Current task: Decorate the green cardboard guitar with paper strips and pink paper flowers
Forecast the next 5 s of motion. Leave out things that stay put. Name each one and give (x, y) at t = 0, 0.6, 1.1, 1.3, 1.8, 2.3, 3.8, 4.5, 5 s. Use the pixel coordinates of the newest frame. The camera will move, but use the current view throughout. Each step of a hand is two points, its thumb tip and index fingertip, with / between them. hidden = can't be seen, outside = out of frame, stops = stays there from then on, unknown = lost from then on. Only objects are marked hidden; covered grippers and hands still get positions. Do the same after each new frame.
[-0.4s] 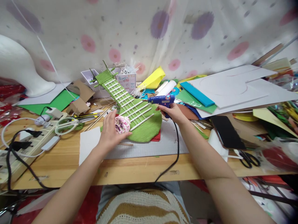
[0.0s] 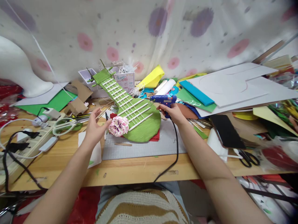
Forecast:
blue hot glue gun: (165, 100) (165, 100) (165, 100) (164, 100) (164, 101) (163, 101) (163, 102) (167, 101) (174, 99)
left hand: (113, 120)/(103, 109) (120, 124)/(110, 111) (119, 123)/(110, 112) (119, 124)/(111, 112) (120, 124)/(114, 114) (120, 123)/(114, 115) (121, 124)/(114, 114) (109, 112)/(106, 109) (115, 107)/(121, 96)
right hand: (159, 105)/(159, 108) (160, 103)/(160, 107) (160, 103)/(160, 107) (159, 104)/(159, 108) (158, 104)/(159, 108) (158, 105)/(158, 109) (158, 105)/(158, 109) (162, 103)/(162, 107) (168, 102)/(167, 106)

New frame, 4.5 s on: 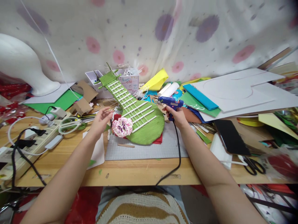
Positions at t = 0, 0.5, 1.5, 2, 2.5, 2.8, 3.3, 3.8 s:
blue hot glue gun: (171, 103) (177, 102) (176, 100) (172, 100) (160, 104) stops
large pink paper flower with purple center: (122, 127) (122, 127) (133, 151) (141, 152) (135, 145) stops
green cardboard guitar: (135, 112) (133, 111) (138, 125) (148, 128) stops
left hand: (114, 113)/(111, 109) (119, 108)/(126, 97) (121, 124)/(140, 110) (134, 127)/(148, 114) (128, 127)/(143, 113) (126, 129)/(142, 112) (91, 95)/(91, 90) (94, 106)/(90, 105)
right hand: (166, 106)/(165, 109) (171, 105)/(171, 109) (170, 103)/(172, 107) (167, 104)/(168, 102) (156, 108)/(161, 106) (159, 108)/(163, 102) (135, 113)/(136, 102) (122, 123)/(121, 103)

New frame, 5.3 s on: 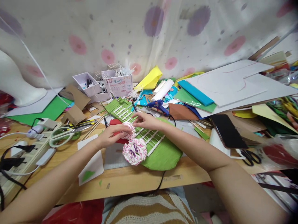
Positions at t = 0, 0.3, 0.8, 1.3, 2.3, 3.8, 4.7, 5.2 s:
smaller pink paper flower: (129, 131) (126, 132) (127, 130) (126, 127) (130, 125) (132, 121) stops
black and orange marker pen: hidden hidden hidden hidden (124, 117) (142, 110) (144, 108) (145, 108)
left hand: (125, 133)/(132, 134) (120, 124)/(125, 120) (125, 126)/(120, 119) (123, 120)/(120, 116) (128, 122)/(116, 126) (135, 128)/(130, 106) (134, 125)/(128, 105) (135, 125)/(128, 106)
right hand: (132, 125)/(131, 119) (132, 128)/(130, 122) (134, 122)/(133, 117) (131, 118)/(131, 114) (126, 115)/(122, 113) (139, 107)/(143, 109) (138, 109)/(140, 110) (138, 109)/(140, 111)

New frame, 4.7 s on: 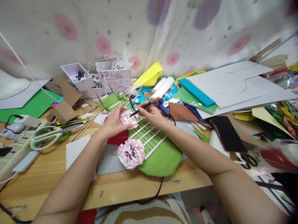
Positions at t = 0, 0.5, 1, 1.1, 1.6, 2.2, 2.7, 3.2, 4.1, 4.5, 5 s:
black and orange marker pen: (143, 107) (145, 107) (149, 100) (149, 99) (154, 97) (149, 105) (146, 109) stops
left hand: (132, 125)/(126, 103) (133, 126)/(126, 103) (129, 116)/(125, 113) (131, 116)/(127, 114) (117, 105)/(115, 109) (125, 131)/(129, 107) (128, 129)/(129, 106) (128, 128)/(128, 106) (128, 129)/(127, 106) stops
right hand: (137, 108)/(139, 109) (138, 108)/(139, 110) (143, 99)/(144, 102) (143, 99)/(144, 101) (147, 95)/(147, 99) (143, 104)/(144, 108) (140, 108)/(141, 112) (140, 109)/(140, 113) (138, 111)/(138, 114) stops

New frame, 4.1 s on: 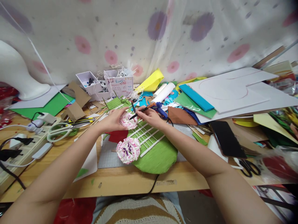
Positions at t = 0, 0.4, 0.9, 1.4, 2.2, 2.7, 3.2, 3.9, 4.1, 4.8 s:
smaller pink paper flower: (129, 121) (128, 120) (128, 121) (128, 121) (127, 120) (127, 120) (126, 120) (126, 120) (126, 120) (122, 127)
black and orange marker pen: (142, 111) (142, 111) (142, 111) (142, 112) (141, 111) (140, 111) (140, 110) (140, 111) (140, 111) (137, 119)
left hand: (128, 128)/(128, 108) (127, 128)/(128, 108) (129, 127)/(127, 108) (128, 128)/(125, 108) (128, 128)/(125, 108) (128, 127)/(124, 108) (127, 127)/(124, 108) (127, 128)/(124, 108) (127, 128)/(124, 108) (121, 117)/(120, 118)
right hand: (136, 112)/(137, 115) (136, 112)/(137, 114) (136, 112)/(136, 114) (136, 113)/(136, 114) (135, 113)/(135, 114) (134, 112)/(135, 115) (134, 112)/(134, 114) (134, 113)/(134, 115) (135, 111)/(136, 113) (126, 124)/(130, 117)

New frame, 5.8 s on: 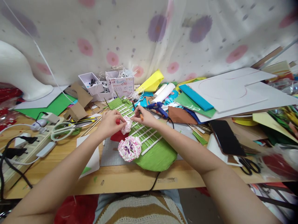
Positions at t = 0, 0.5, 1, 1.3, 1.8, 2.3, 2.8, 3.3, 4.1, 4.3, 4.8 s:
smaller pink paper flower: (126, 125) (126, 124) (129, 121) (129, 121) (127, 117) (129, 118) (131, 120) stops
black and orange marker pen: (141, 114) (137, 115) (142, 112) (141, 112) (141, 112) (143, 109) (140, 107) (146, 108) stops
left hand: (125, 123)/(124, 124) (121, 119)/(124, 119) (125, 121)/(124, 123) (126, 121)/(125, 124) (117, 109)/(116, 110) unknown
right hand: (132, 120)/(136, 114) (129, 121)/(133, 113) (133, 118)/(138, 112) (132, 118)/(137, 111) (133, 118)/(138, 112) (135, 114)/(139, 109) (133, 111)/(135, 108) (140, 104)/(139, 110) (138, 108)/(139, 111) stops

